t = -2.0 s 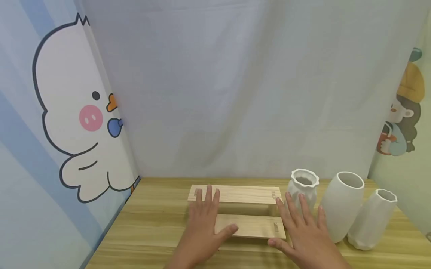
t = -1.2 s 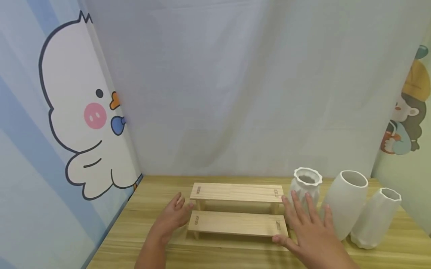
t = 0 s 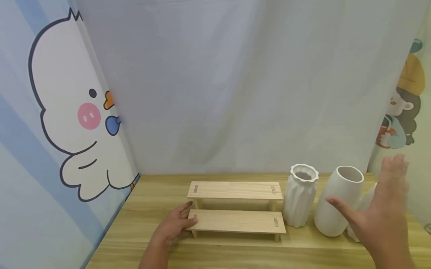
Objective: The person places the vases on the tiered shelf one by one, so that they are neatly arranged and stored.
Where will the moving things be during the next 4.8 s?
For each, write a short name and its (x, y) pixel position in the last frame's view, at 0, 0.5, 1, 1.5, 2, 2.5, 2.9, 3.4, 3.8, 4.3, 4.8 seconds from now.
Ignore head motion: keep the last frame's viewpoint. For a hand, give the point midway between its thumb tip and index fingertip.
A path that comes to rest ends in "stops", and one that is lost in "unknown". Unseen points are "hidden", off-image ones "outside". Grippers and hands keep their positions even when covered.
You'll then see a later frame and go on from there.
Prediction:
slim faceted white vase: (364, 210) (364, 210) (364, 210) (364, 210) (364, 210) (369, 214) (369, 214) (374, 215) (381, 216) (381, 220) (371, 224)
right hand: (344, 176) (384, 170) (386, 176) (378, 177) (369, 175) (359, 184) (361, 184) (364, 183) (369, 182) (363, 182) (351, 184)

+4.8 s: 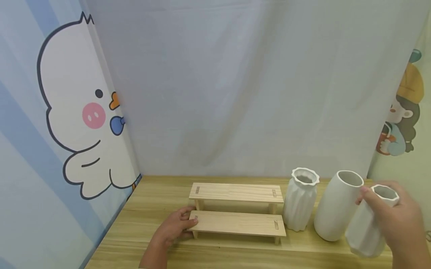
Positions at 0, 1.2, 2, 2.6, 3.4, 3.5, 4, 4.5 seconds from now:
slim faceted white vase: (370, 222) (331, 223) (308, 228) (291, 214) (264, 194) (260, 194) (245, 191) (236, 191)
right hand: (351, 187) (315, 191) (292, 198) (276, 185) (250, 169) (246, 168) (231, 165) (222, 165)

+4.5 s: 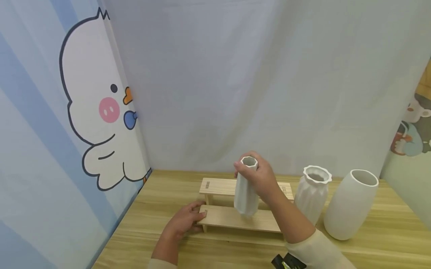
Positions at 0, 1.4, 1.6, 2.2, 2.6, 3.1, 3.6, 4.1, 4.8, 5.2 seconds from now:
slim faceted white vase: (247, 187) (220, 190) (219, 191) stops
right hand: (233, 162) (206, 166) (205, 167) (203, 168) (204, 168) (204, 168) (203, 168) (206, 163) (233, 151) (250, 151)

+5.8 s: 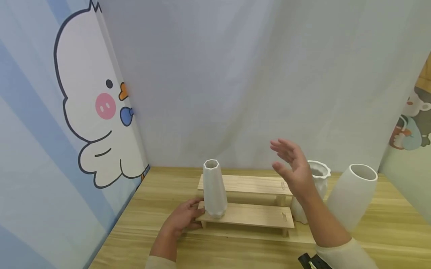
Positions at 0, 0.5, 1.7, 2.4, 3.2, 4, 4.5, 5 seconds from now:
right hand: (270, 150) (300, 147) (350, 157) (341, 162) (341, 166) (343, 167) stops

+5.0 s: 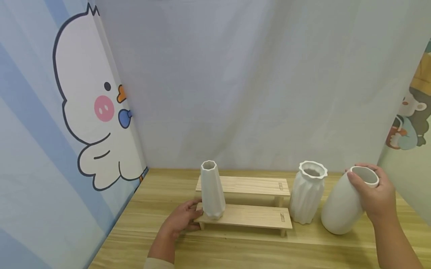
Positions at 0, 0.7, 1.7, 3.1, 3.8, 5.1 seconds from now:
large smooth white vase: (348, 201) (350, 202) (352, 204) (328, 211) (311, 204) (285, 191)
right hand: (342, 168) (345, 170) (346, 170) (316, 172) (300, 165) (276, 155)

